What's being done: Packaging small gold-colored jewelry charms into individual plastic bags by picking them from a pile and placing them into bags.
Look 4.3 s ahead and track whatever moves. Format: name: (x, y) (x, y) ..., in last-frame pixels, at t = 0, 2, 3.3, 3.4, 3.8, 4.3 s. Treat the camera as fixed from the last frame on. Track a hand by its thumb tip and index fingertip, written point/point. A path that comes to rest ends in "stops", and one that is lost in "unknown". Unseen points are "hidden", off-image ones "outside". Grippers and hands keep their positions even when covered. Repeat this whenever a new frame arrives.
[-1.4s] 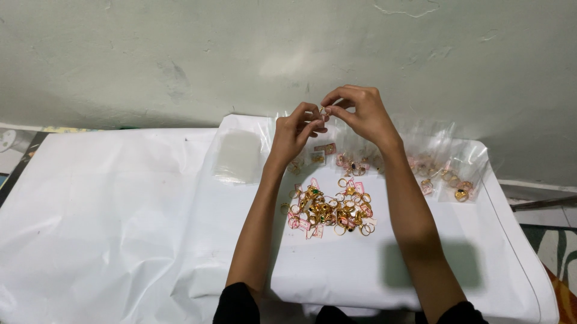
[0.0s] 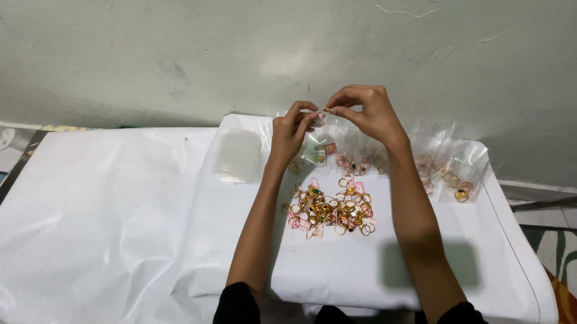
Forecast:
gold ring with pink tag: (325, 111) (321, 122) (292, 162) stops
small clear plastic bag: (314, 135) (316, 127) (297, 138) stops
left hand: (315, 113)/(315, 109) (315, 113)/(317, 103) (283, 123)/(273, 115) (280, 141)/(269, 118) (272, 143)/(274, 126) (271, 117)/(265, 106)
right hand: (332, 110)/(329, 105) outside (306, 145)/(304, 142) (308, 138)/(306, 133) (302, 149)/(302, 135) (295, 164)/(290, 161)

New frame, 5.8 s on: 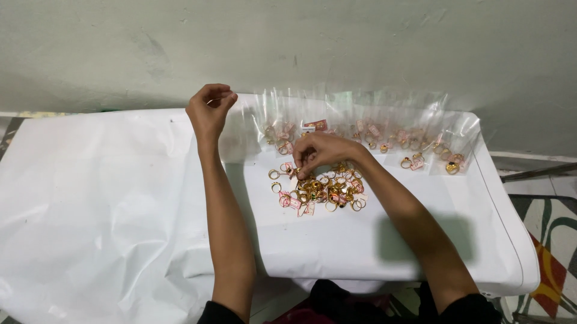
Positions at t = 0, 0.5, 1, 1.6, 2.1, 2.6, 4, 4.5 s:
chunky gold ring with pink tag: (300, 174) (299, 148) (305, 126) (308, 97) (318, 91) (313, 98) (258, 71) (264, 74)
small clear plastic bag: (236, 128) (235, 127) (232, 112) (272, 116) (281, 119) (291, 120) (263, 105) (271, 105)
left hand: (235, 97)/(227, 89) (234, 110)/(230, 105) (219, 85)/(201, 79) (262, 83)/(261, 79) (288, 96)/(279, 86) (305, 109)/(299, 91) (261, 75)/(252, 67) (264, 76)/(259, 68)
right hand: (299, 178)/(298, 169) (299, 144)/(294, 140) (307, 121)/(304, 114) (312, 94)/(307, 86) (320, 87)/(314, 81) (316, 94)/(313, 85) (297, 121)/(289, 99) (319, 85)/(317, 78)

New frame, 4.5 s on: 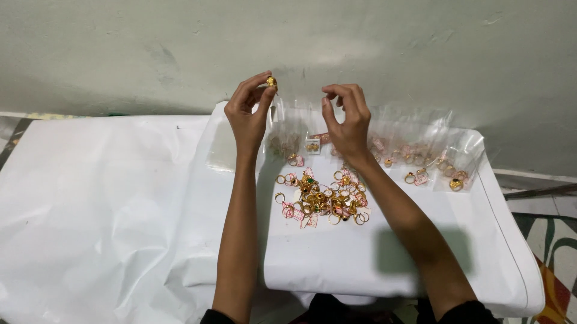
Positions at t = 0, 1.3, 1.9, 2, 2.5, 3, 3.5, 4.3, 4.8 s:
chunky gold ring with pink tag: (271, 83) (325, 98) (322, 96) (326, 89) (335, 82) (318, 97) (316, 103) stops
small clear plastic bag: (278, 113) (310, 123) (308, 123) (309, 120) (307, 120) (310, 127) stops
left hand: (272, 85)/(268, 77) (321, 109)/(319, 100) (312, 104)/(309, 103) (316, 107)/(307, 101) (302, 98)/(287, 76) (309, 107)/(303, 85) (311, 110)/(311, 94) stops
right hand: (325, 95)/(323, 88) (326, 99)/(324, 88) (329, 96)/(326, 84) (328, 94)/(332, 79) (337, 86)/(338, 74) (323, 99)/(320, 89) (322, 103)/(319, 98) (314, 110)/(314, 101) (316, 118)/(315, 112)

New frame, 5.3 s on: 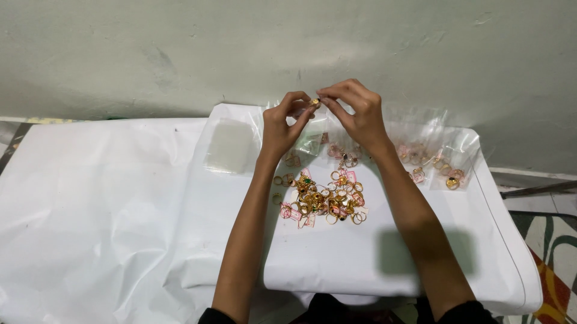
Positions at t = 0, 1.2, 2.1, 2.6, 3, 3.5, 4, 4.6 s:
chunky gold ring with pink tag: (315, 103) (316, 109) (315, 111) (312, 126) (318, 127) hidden hidden hidden
small clear plastic bag: (310, 131) (308, 131) (309, 130) (312, 115) (320, 111) (383, 139) (359, 130) (359, 130)
left hand: (313, 107)/(308, 100) (316, 110)/(307, 98) (315, 110)/(306, 96) (322, 118)/(304, 87) (322, 115)/(307, 89) (335, 155)/(338, 139) (336, 142)/(343, 134) (329, 124)/(334, 115)
right hand: (323, 99)/(319, 95) (317, 102)/(315, 97) (320, 105)/(322, 105) (323, 99)/(324, 98) (330, 104)/(332, 95) (390, 133)/(391, 132) (358, 144)/(378, 122) (342, 154)/(341, 152)

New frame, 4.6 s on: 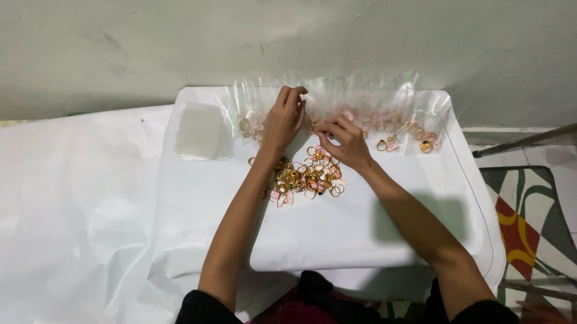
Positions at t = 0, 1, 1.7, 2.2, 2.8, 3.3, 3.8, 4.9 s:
small clear plastic bag: hidden hidden (209, 132) (205, 90) (276, 90) (264, 93) (274, 114) (277, 116)
left hand: (302, 102)/(306, 92) (246, 74)/(241, 67) (192, 119)/(185, 113) (192, 67)/(187, 66) (273, 85)/(267, 78) (265, 91)/(258, 83) (269, 100)/(267, 94) (266, 104)/(274, 101)
right hand: (319, 132)/(317, 130) (316, 145)/(314, 143) (323, 134)/(321, 131) (327, 133)/(327, 125) (323, 131)/(322, 127) (324, 129)/(321, 127) (315, 148)/(313, 147) (290, 160)/(289, 152)

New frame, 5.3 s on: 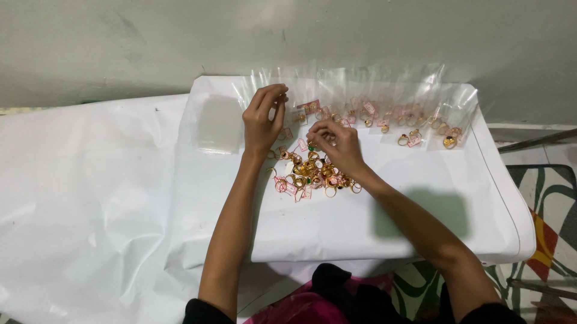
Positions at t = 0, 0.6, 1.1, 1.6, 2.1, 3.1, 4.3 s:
small clear plastic bag: (289, 106) (297, 114) (300, 115) (304, 120) (314, 122) (320, 127) (322, 127)
round gold ring with pink tag: (311, 138) (324, 113) (329, 117) (333, 115) (347, 109) (332, 117) (326, 114)
left hand: (282, 95)/(287, 89) (293, 99)/(296, 94) (298, 101)/(296, 88) (305, 108)/(302, 100) (315, 119)/(310, 99) (322, 123)/(323, 116) (325, 118)/(322, 110)
right hand: (311, 134)/(312, 130) (329, 122)/(333, 115) (334, 117)/(335, 112) (342, 112)/(337, 111) (354, 109)/(352, 104) (339, 120)/(337, 118) (344, 118)/(346, 116)

